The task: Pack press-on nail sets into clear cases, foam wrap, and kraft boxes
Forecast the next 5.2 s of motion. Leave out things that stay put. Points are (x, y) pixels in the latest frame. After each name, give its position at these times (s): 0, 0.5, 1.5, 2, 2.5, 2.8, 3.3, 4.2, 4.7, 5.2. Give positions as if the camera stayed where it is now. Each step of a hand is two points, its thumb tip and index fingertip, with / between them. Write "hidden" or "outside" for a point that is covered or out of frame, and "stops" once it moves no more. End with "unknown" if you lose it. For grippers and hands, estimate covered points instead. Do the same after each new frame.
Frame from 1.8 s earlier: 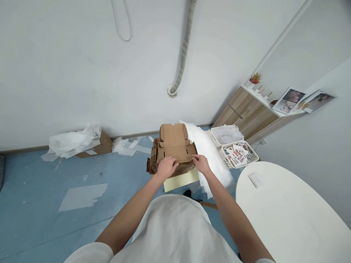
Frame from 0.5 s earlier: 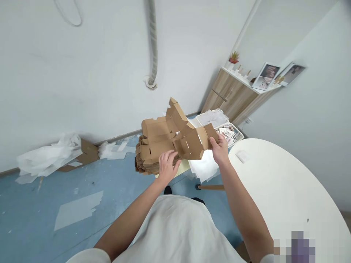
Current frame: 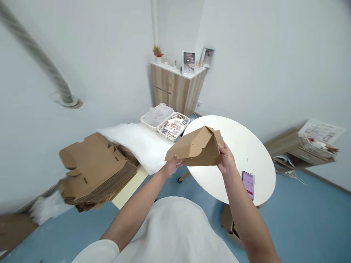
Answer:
kraft cardboard box: (196, 148) (224, 159) (221, 162) (222, 162) (220, 163) (219, 164) (218, 165) (213, 160) stops
left hand: (182, 154)/(182, 151) (201, 163)/(202, 163) (206, 156)/(206, 156) (207, 170)/(209, 163) (205, 169)/(208, 171) (206, 170)/(211, 169) (206, 173)/(217, 161) (197, 165)/(193, 154) (204, 164)/(202, 159) (201, 160)/(199, 161)
right hand: (218, 144)/(218, 139) (248, 175)/(248, 170) (235, 179)/(236, 176) (235, 178)/(240, 174) (231, 169)/(229, 163) (231, 169)/(228, 164) (230, 174)/(224, 168) (215, 178)/(218, 162) (211, 177)/(216, 162) (210, 178)/(214, 163)

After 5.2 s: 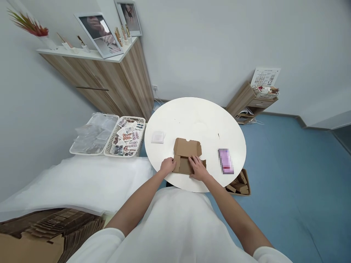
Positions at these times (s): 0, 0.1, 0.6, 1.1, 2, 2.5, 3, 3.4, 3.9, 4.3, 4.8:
kraft cardboard box: (187, 156) (186, 156) (186, 157) (183, 157) (184, 156) (185, 157) (190, 157) (192, 156) (192, 153) (191, 153) (194, 151)
left hand: (174, 162)/(174, 164) (173, 163)/(173, 165) (177, 166)/(174, 157) (174, 177)/(176, 154) (175, 178)/(176, 154) (178, 178)/(178, 154) (180, 171)/(178, 159) (182, 168)/(181, 159) (185, 164)/(185, 159) (185, 165)/(180, 159) (172, 155)/(169, 152)
right hand: (190, 177)/(189, 158) (190, 178)/(189, 158) (189, 179)/(189, 158) (188, 176)/(189, 156) (203, 168)/(199, 165) (196, 167)/(198, 164) (201, 169)/(200, 167) (204, 165)/(203, 164) (206, 162)/(204, 161) (206, 164)/(205, 161) (193, 157)/(195, 149)

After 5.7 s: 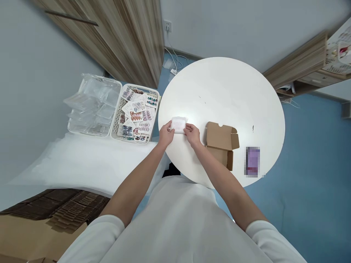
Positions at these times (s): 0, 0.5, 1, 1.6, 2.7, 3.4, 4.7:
kraft cardboard box: (221, 146) (221, 146) (221, 146) (221, 146) (222, 146) (222, 159) (216, 158)
foam-wrapped nail case: (179, 125) (215, 144) (213, 156) (211, 155) (212, 152) (212, 152) hidden
left hand: (173, 129)/(171, 120) (210, 153)/(210, 141) (214, 169)/(213, 157) (216, 171)/(214, 161) (212, 140)/(210, 137) (210, 160)/(213, 151) (207, 165)/(201, 157)
right hand: (184, 129)/(185, 124) (223, 153)/(224, 147) (224, 165)/(222, 157) (222, 167)/(219, 160) (242, 146)/(237, 139) (240, 162)/(237, 153) (231, 167)/(231, 158)

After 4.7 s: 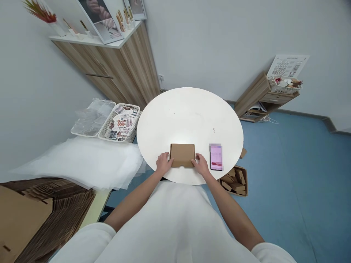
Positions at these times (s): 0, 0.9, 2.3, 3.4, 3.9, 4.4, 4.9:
kraft cardboard box: (183, 155) (185, 145) (182, 138) (183, 159) (183, 159) (195, 158) (260, 178)
left hand: (172, 159)/(169, 153) (173, 149)/(174, 141) (171, 135)/(171, 131) (173, 164)/(170, 162) (173, 161)/(171, 154) (185, 163)/(184, 154) (253, 178)/(252, 167)
right hand: (193, 160)/(196, 154) (199, 149)/(196, 143) (195, 136)/(193, 134) (191, 167)/(196, 164) (192, 167)/(196, 163) (205, 170)/(209, 165) (270, 196)/(272, 194)

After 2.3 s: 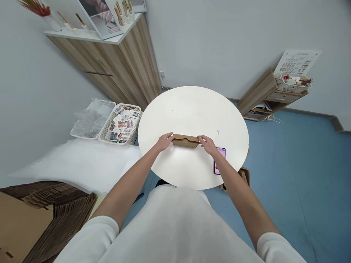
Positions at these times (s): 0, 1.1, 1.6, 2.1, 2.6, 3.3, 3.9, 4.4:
kraft cardboard box: (185, 141) (185, 163) (185, 162) (200, 163) (270, 185) hidden hidden hidden
left hand: (173, 138)/(173, 133) (176, 168)/(173, 166) (176, 165)/(174, 157) (189, 168)/(187, 158) (259, 185)/(258, 172) (223, 179)/(223, 171) (147, 186)/(149, 179) unknown
right hand: (199, 140)/(197, 138) (194, 172)/(199, 167) (195, 171)/(199, 167) (209, 175)/(212, 169) (278, 204)/(278, 201) (261, 194)/(257, 187) unknown

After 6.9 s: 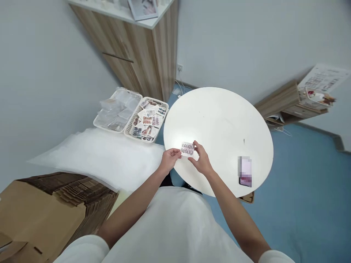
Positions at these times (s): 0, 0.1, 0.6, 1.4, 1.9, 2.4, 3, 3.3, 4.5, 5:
card of purple press-on nails: (187, 149) (198, 154) (224, 174) (225, 175) (219, 177) (227, 174) (213, 163) (193, 150) (174, 136) (174, 135)
left hand: (182, 152)/(181, 152) (192, 158)/(191, 158) (218, 171)/(218, 170) (216, 179)/(214, 165) (212, 184)/(217, 165) (220, 180)/(224, 164) (207, 169)/(208, 155) (188, 156)/(189, 143) (172, 144)/(171, 133) (172, 144)/(170, 133)
right hand: (190, 157)/(194, 141) (201, 164)/(205, 148) (234, 177)/(234, 166) (234, 183)/(231, 179) (227, 186)/(229, 174) (230, 184)/(238, 167) (219, 171)/(219, 157) (198, 157)/(196, 145) (175, 144)/(178, 134) (175, 143)/(179, 133)

